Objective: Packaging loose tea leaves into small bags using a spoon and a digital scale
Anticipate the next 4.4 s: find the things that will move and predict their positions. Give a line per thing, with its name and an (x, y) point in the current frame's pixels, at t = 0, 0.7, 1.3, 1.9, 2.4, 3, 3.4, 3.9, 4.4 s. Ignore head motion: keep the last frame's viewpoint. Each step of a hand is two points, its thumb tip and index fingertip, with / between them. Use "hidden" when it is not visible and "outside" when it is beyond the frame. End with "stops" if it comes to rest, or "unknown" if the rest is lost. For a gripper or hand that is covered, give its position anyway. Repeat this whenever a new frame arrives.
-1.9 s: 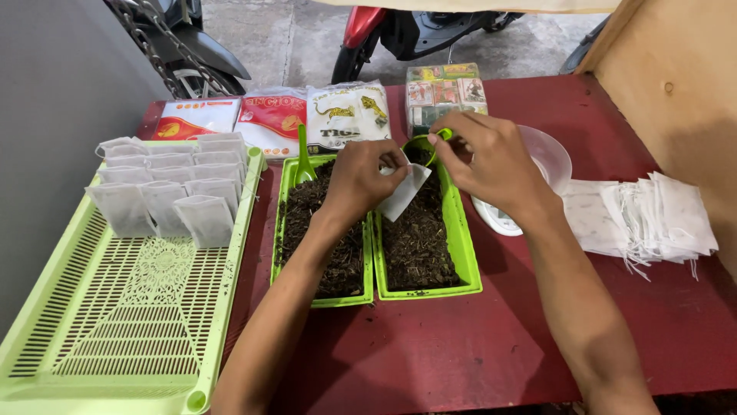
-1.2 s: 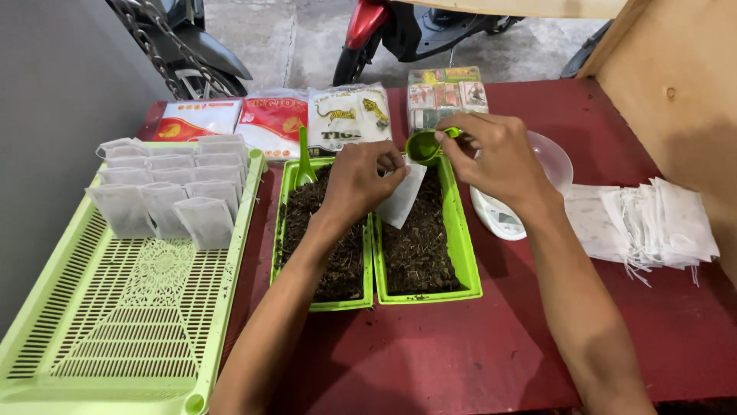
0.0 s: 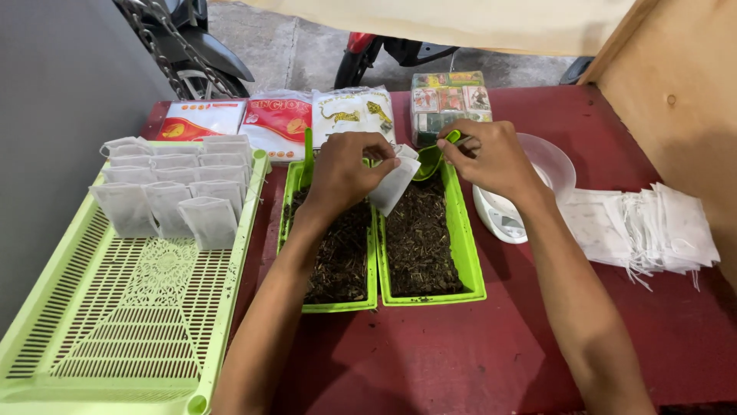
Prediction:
green plastic spoon: (434, 156) (434, 155) (440, 164) (428, 165) (430, 179) (413, 195) (414, 193) (441, 180) (459, 151)
left hand: (394, 163)/(397, 160) (392, 163)/(395, 159) (387, 162)/(391, 157) (385, 157)/(387, 155) (386, 162)/(388, 155) (389, 158)/(390, 153) (385, 153)/(389, 147) (391, 161)/(393, 157) (401, 168)/(401, 166)
right hand: (443, 148)/(439, 140) (443, 147)/(438, 139) (444, 148)/(444, 138) (438, 162)/(423, 151) (433, 165)/(427, 147) (412, 185)/(408, 182) (414, 182)/(409, 177) (448, 152)/(444, 150) (474, 123)/(473, 122)

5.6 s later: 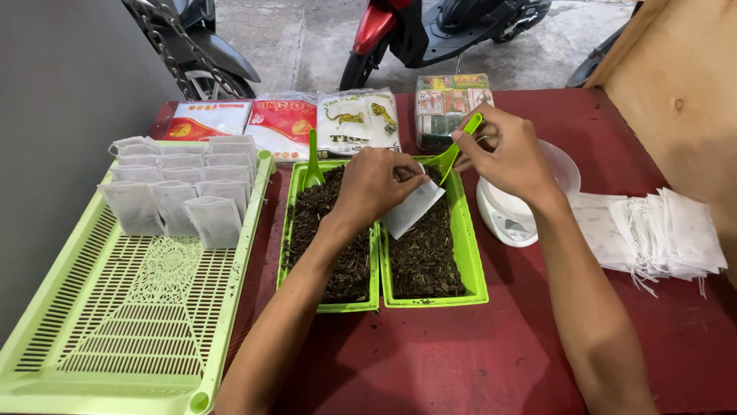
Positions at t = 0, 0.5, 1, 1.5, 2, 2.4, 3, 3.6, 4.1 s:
green plastic spoon: (448, 157) (442, 157) (432, 155) (464, 147) (430, 201) stops
white drawstring tea bag: (413, 206) (423, 196) (421, 189) (404, 175) (409, 168) (403, 165) (423, 133) (423, 122) (423, 128)
left hand: (419, 180)/(423, 176) (422, 178)/(421, 176) (416, 175)/(416, 173) (402, 159)/(406, 157) (392, 133)/(401, 126) (389, 130)/(399, 126) (408, 150)/(409, 140) (395, 132)/(390, 126) (418, 140)/(410, 131)
right hand: (452, 143)/(451, 134) (445, 152)/(442, 144) (440, 156)/(434, 152) (477, 134)/(473, 117) (437, 185)/(446, 173) (430, 179)/(420, 167) (444, 149)/(440, 144) (448, 142)/(449, 139) (442, 151)/(442, 146)

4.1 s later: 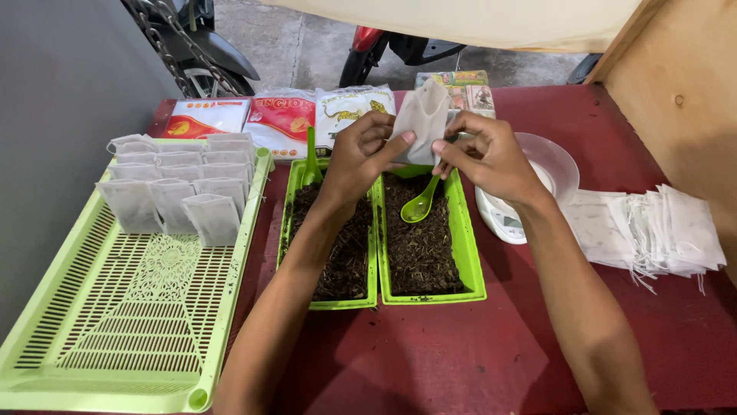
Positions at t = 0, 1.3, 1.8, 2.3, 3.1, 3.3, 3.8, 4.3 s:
white drawstring tea bag: (420, 124) (421, 156) (428, 150) (413, 137) stops
left hand: (414, 137)/(407, 128) (395, 153)/(397, 142) (420, 158)/(413, 120) (417, 169)/(415, 148) (419, 165)/(417, 145) (418, 164)/(416, 148) (419, 164)/(414, 151) (415, 164)/(412, 153)
right hand: (439, 148)/(440, 143) (440, 158)/(444, 156) (433, 163)/(439, 159) (432, 166)/(435, 121) (438, 169)/(440, 156) (438, 169)/(442, 155) (433, 171)/(439, 159) (429, 170)/(431, 156)

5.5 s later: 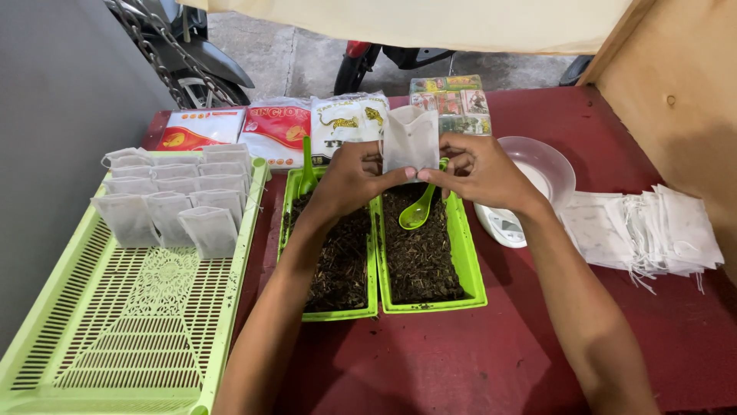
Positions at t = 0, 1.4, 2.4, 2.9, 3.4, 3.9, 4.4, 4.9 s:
green plastic spoon: (423, 204) (423, 204) (423, 204) (420, 202) (417, 210) (424, 188) (441, 188) (433, 226)
white drawstring tea bag: (411, 142) (413, 168) (396, 171) stops
left hand: (415, 174)/(411, 155) (410, 163)/(390, 155) (383, 161)/(388, 151) (383, 156)/(388, 145) (393, 159)/(398, 147) (386, 154)/(391, 144) (384, 157)/(387, 144) (386, 161)/(389, 150)
right hand: (427, 176)/(426, 162) (430, 176)/(429, 173) (434, 193)/(432, 175) (431, 193)/(434, 186) (414, 212)/(417, 205) (425, 178)/(426, 176) (438, 172)/(443, 166) (424, 210)/(438, 219)

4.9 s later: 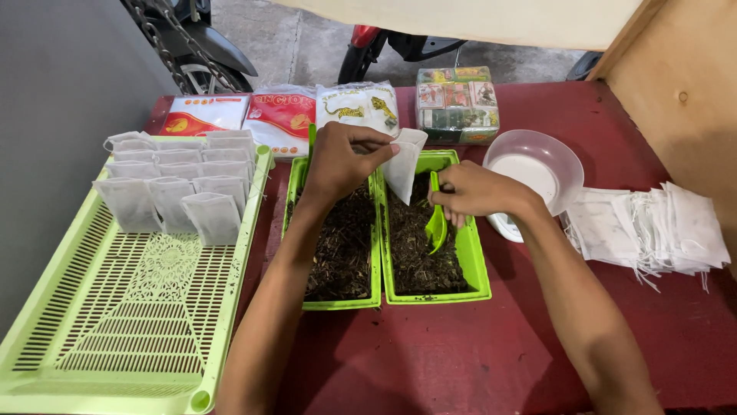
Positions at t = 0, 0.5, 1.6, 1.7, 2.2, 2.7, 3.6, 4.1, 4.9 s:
green plastic spoon: (438, 217) (425, 216) (448, 185) (456, 172) (477, 133) (484, 123) (455, 160) (442, 153) (432, 202)
white drawstring tea bag: (403, 163) (403, 160) (415, 165) (419, 167) (415, 183) (417, 182) (414, 195) (422, 179) (409, 149)
left hand: (392, 150)/(395, 138) (391, 145)/(395, 134) (402, 151)/(406, 142) (408, 155)/(410, 145) (415, 164)/(414, 155) (419, 163)/(413, 157) (424, 169)/(424, 165) (424, 166)/(420, 165) (393, 127)/(401, 122)
right hand: (429, 201)/(442, 211) (421, 210)/(422, 212) (454, 161)/(448, 161) (465, 146)/(460, 146) (489, 114)/(488, 115) (503, 106)/(502, 109) (459, 166)/(451, 153) (447, 153)/(442, 147) (431, 187)/(432, 164)

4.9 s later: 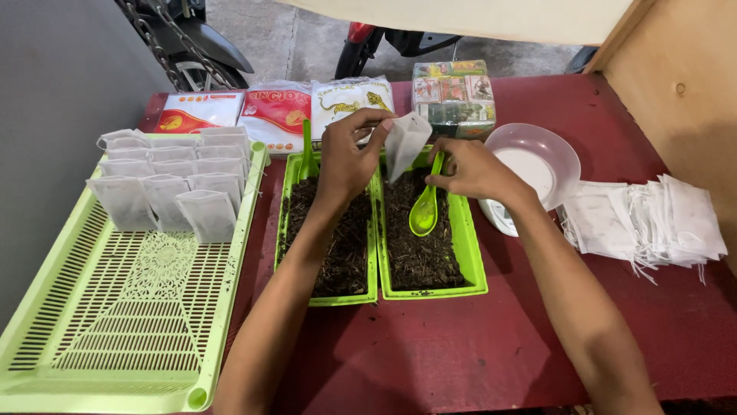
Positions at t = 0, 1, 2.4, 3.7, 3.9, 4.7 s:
white drawstring tea bag: (405, 143) (418, 123) (415, 138) (415, 136) (417, 141) (413, 145)
left hand: (388, 121)/(396, 116) (405, 141)/(404, 128) (398, 155)/(401, 144) (417, 160)/(411, 128) (417, 157)/(411, 140) (409, 147)/(407, 137)
right hand: (428, 181)/(429, 158) (439, 128)/(441, 123) (435, 157)/(431, 151) (427, 170)/(419, 146) (425, 169)/(416, 145) (437, 146)/(443, 146)

